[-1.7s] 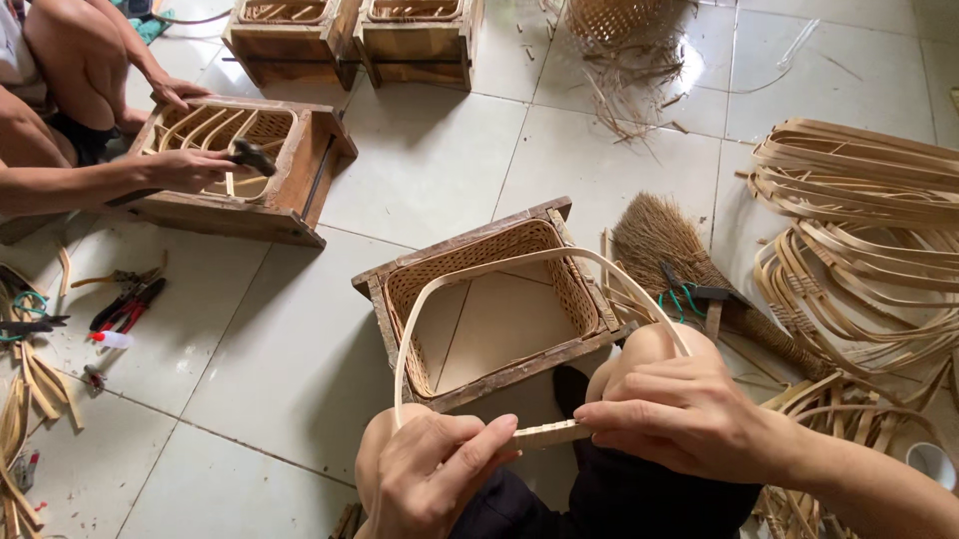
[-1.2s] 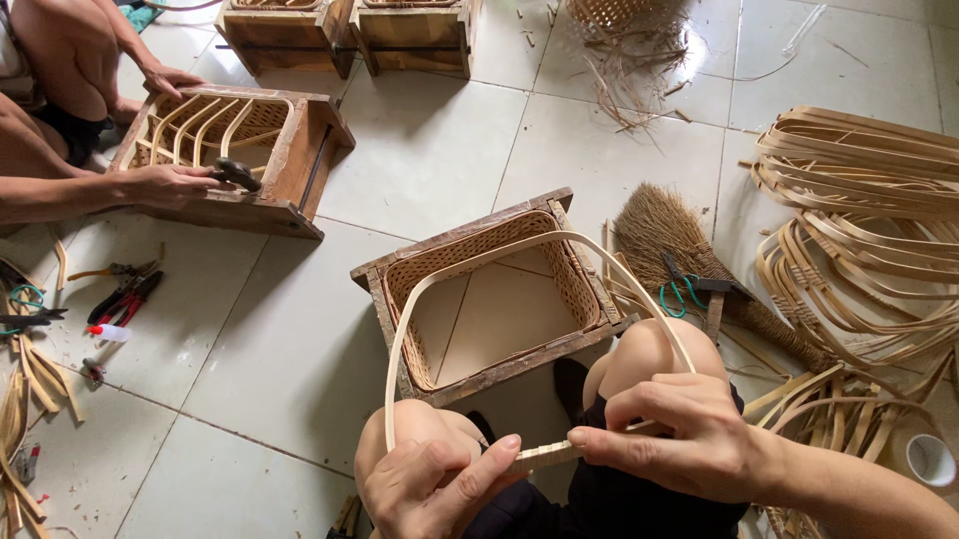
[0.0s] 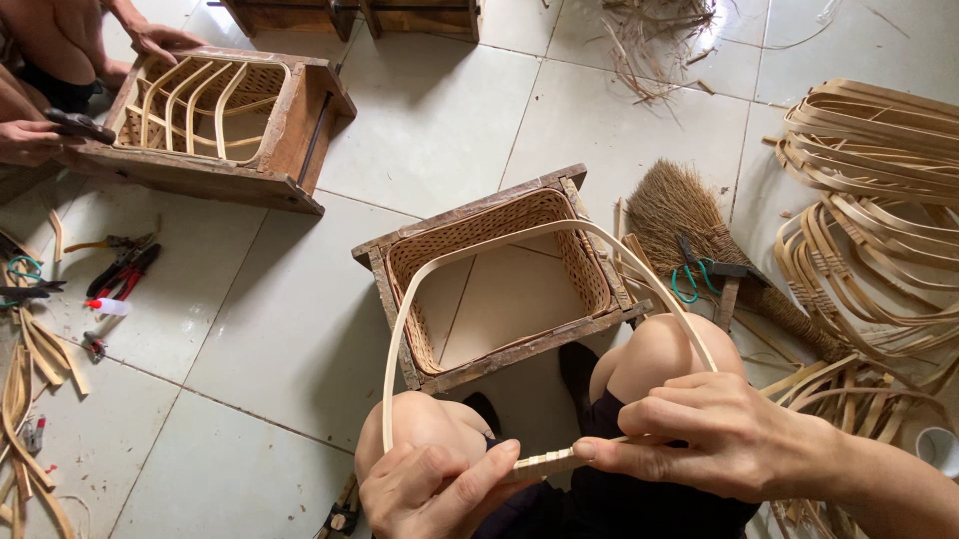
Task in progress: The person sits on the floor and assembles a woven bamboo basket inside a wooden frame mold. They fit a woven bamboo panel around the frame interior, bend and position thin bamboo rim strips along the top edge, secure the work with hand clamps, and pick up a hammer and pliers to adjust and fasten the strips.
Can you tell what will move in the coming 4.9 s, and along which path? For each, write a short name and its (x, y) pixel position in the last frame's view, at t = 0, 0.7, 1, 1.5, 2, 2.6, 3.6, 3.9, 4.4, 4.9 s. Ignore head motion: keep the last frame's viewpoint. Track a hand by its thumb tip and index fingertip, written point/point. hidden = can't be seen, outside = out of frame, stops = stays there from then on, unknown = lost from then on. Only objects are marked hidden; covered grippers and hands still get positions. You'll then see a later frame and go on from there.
thin bamboo rim hoop: (542, 341) (543, 339) (542, 338) (539, 336) (541, 338) (443, 165) (514, 269) (509, 266) (499, 272) (488, 287)
left hand: (525, 463)/(506, 448) (502, 451)/(509, 444) (513, 466)/(511, 447) (525, 474)/(510, 454) (522, 473)/(507, 462) (310, 282)/(310, 274) (450, 375)/(446, 363) (448, 376)/(444, 364) (465, 409)/(445, 378) (451, 422)/(435, 397)
right hand: (638, 465)/(590, 449) (634, 454)/(585, 437) (627, 456)/(583, 440) (630, 459)/(596, 451) (637, 479)/(601, 461) (545, 309)/(521, 257) (553, 358)/(512, 349) (542, 347)/(507, 345) (530, 355)/(504, 346) (530, 366)/(506, 343)

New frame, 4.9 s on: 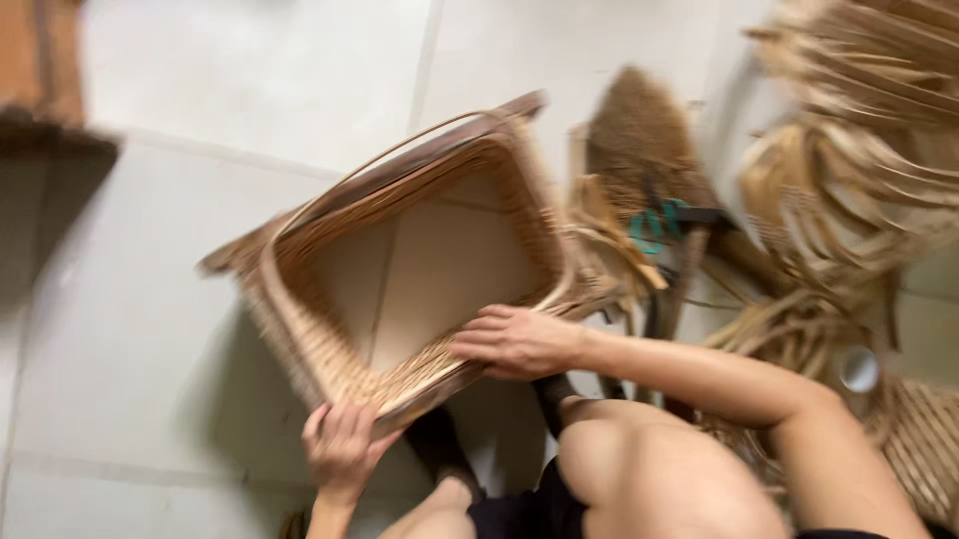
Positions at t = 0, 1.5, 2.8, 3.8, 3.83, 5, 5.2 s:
thin bamboo rim hoop: (417, 262) (446, 197) (456, 209) (452, 226) (453, 226) (439, 244) (431, 248)
wooden clamp with black band: (294, 527) (294, 527) (294, 527) (237, 273) (238, 273) (274, 380) (274, 380)
left hand: (397, 427)/(372, 404) (437, 365)/(401, 345) (441, 380)/(404, 360) (431, 390)/(395, 371) (431, 391)/(395, 371) (422, 399)/(389, 387) (421, 405)/(388, 389)
right hand: (486, 369)/(454, 347) (359, 307)/(332, 312) (295, 387)/(251, 402) (228, 177)/(192, 187) (238, 171)/(195, 188) (418, 196)/(403, 162) (529, 148)/(550, 121)

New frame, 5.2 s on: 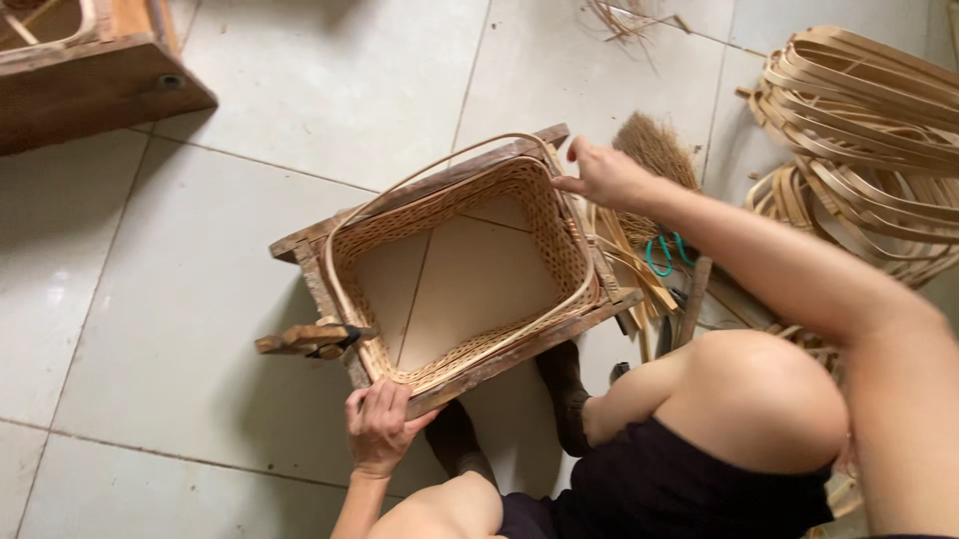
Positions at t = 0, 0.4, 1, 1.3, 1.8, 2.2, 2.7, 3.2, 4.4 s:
thin bamboo rim hoop: (457, 259) (449, 253) (449, 272) (447, 270) (451, 270) (452, 275) (448, 283) (451, 285) (460, 294)
wooden frame mold with woven basket: (454, 275) (454, 275) (454, 275) (454, 275) (454, 275) (449, 298) stops
left hand: (435, 408)/(406, 389) (433, 417)/(403, 396) (431, 422)/(401, 401) (433, 420)/(402, 398) (434, 412)/(404, 396) (436, 411)/(409, 396) (446, 413)/(412, 406) (448, 428)/(417, 415) (327, 315)/(294, 323)
right hand: (549, 178)/(568, 157) (538, 166)/(543, 171) (559, 204)/(563, 205) (587, 315)/(577, 279) (592, 323)/(579, 311) (589, 314)/(584, 302) (581, 324)/(580, 309) (525, 222)/(497, 206) (446, 256)/(438, 253)

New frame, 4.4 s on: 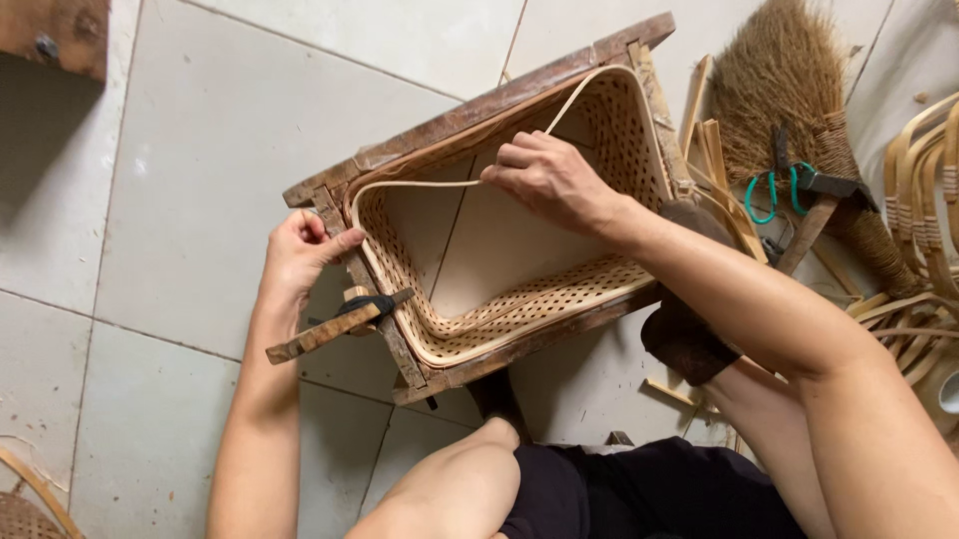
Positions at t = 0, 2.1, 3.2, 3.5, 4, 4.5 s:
left hand: (356, 233)/(321, 238) (135, 356)/(75, 344) (491, 169)/(499, 154) (498, 174)/(494, 180) (493, 160)/(482, 167) (493, 157)/(481, 160)
right hand: (498, 179)/(488, 173) (477, 171)/(470, 165) (665, 149)/(667, 138) (654, 137)/(658, 139) (671, 163)/(678, 142) (795, 260)/(763, 231)

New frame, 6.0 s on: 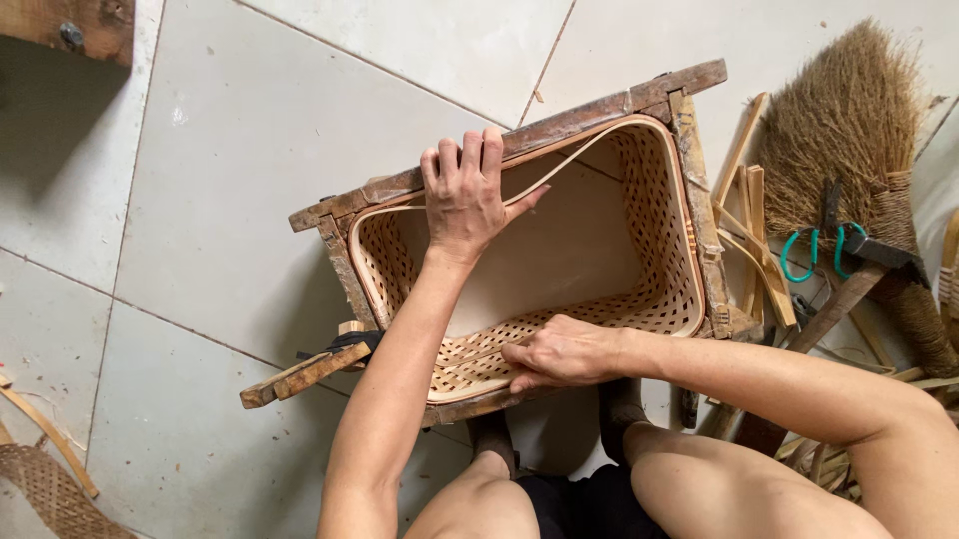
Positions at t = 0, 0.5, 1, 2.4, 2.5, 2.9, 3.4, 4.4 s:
thin bamboo rim hoop: (524, 258) (521, 270) (522, 267) (522, 267) (522, 267) (521, 267) (518, 269) (506, 281)
wooden frame mold with woven basket: (524, 258) (524, 258) (524, 258) (524, 258) (524, 258) (524, 258) (524, 258) (503, 273)
left hand: (548, 186)/(486, 137) (546, 181)/(486, 144) (542, 180)/(486, 147) (539, 214)/(500, 148) (546, 181)/(492, 126) (547, 172)/(485, 143) (539, 173)/(480, 141) (541, 368)/(532, 354)
right hand: (516, 387)/(527, 360) (508, 377)/(517, 348) (507, 379)/(517, 351) (522, 376)/(535, 357) (523, 378)/(538, 360) (520, 379)/(535, 359) (520, 381)/(530, 360) (663, 332)/(668, 313)

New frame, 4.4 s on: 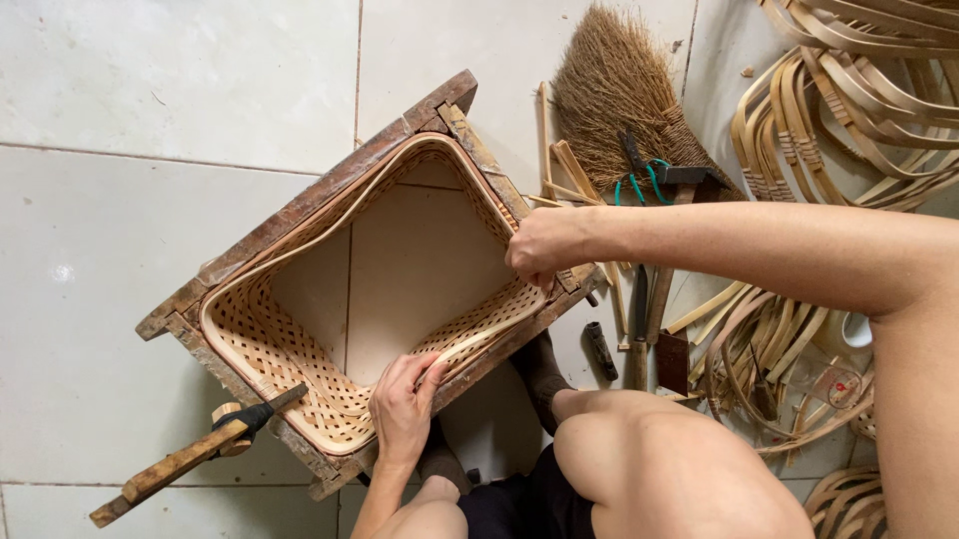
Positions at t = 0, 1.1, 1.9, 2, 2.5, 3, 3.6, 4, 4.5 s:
thin bamboo rim hoop: (372, 296) (274, 209) (252, 233) (269, 246) (358, 254) (350, 272) stops
wooden frame mold with woven basket: (372, 292) (283, 211) (269, 236) (294, 251) (364, 263) (353, 272) stops
short bamboo strip: (577, 210) (577, 210) (577, 210) (570, 227) (665, 220) (576, 211) (400, 193) (393, 191) (390, 194)
left hand: (441, 364)/(432, 356) (405, 225)/(381, 172) (430, 272)/(388, 219) (447, 298)/(412, 242) (481, 302)/(474, 287) (516, 264)/(477, 218) (499, 267)/(498, 254) stops
right hand: (541, 294)/(541, 277) (490, 328)/(479, 311) (581, 301)/(591, 288) (575, 298)/(584, 289) (727, 236)/(734, 233) (614, 52)/(573, 30) (235, 145)/(262, 129) (228, 145)/(257, 123) (238, 132)/(264, 118)

